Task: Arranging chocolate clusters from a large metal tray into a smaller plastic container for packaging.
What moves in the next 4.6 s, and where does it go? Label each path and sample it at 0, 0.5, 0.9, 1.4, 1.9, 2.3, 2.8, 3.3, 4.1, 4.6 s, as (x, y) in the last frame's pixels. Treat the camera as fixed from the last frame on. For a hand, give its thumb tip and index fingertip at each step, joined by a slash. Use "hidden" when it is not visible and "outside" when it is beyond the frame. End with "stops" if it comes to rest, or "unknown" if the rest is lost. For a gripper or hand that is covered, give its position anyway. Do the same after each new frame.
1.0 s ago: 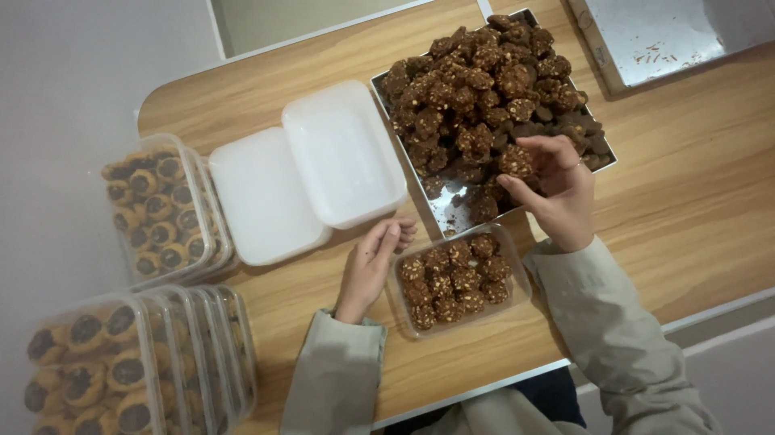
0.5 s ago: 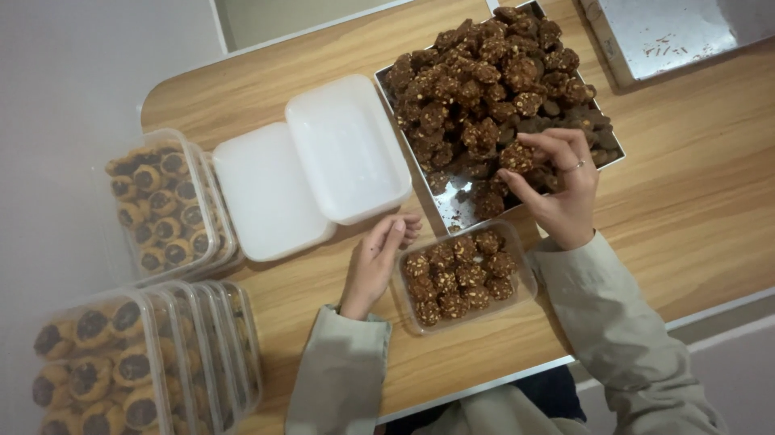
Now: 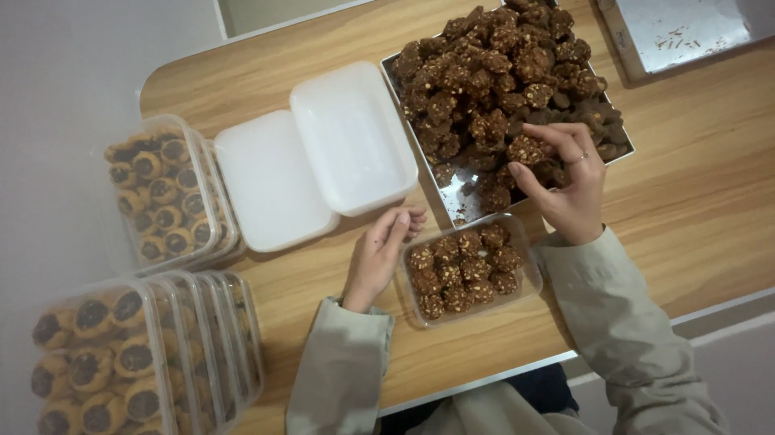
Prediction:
nut-studded chocolate cluster: (527, 150) (534, 145) (509, 170) (538, 151) (543, 152) (549, 154) stops
right hand: (510, 160)/(528, 127) (526, 154)/(536, 126) (498, 183)/(502, 152) (533, 165)/(545, 131) (533, 167)/(549, 131) (535, 167)/(548, 134) (535, 165)/(548, 132) (535, 163)/(549, 129) (533, 166)/(547, 132) (539, 164)/(555, 132)

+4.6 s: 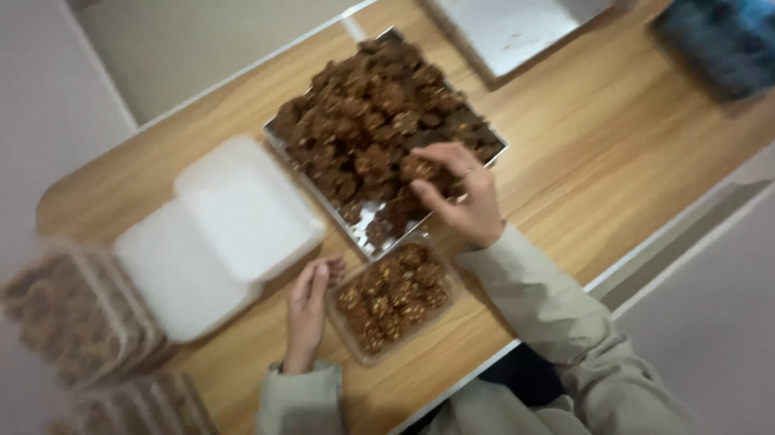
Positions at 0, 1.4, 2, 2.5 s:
nut-studded chocolate cluster: (419, 169) (437, 296) (430, 296) (422, 296)
right hand: (414, 185)/(417, 154) (436, 313)/(427, 283) (434, 311)/(423, 284) (432, 304)/(424, 259)

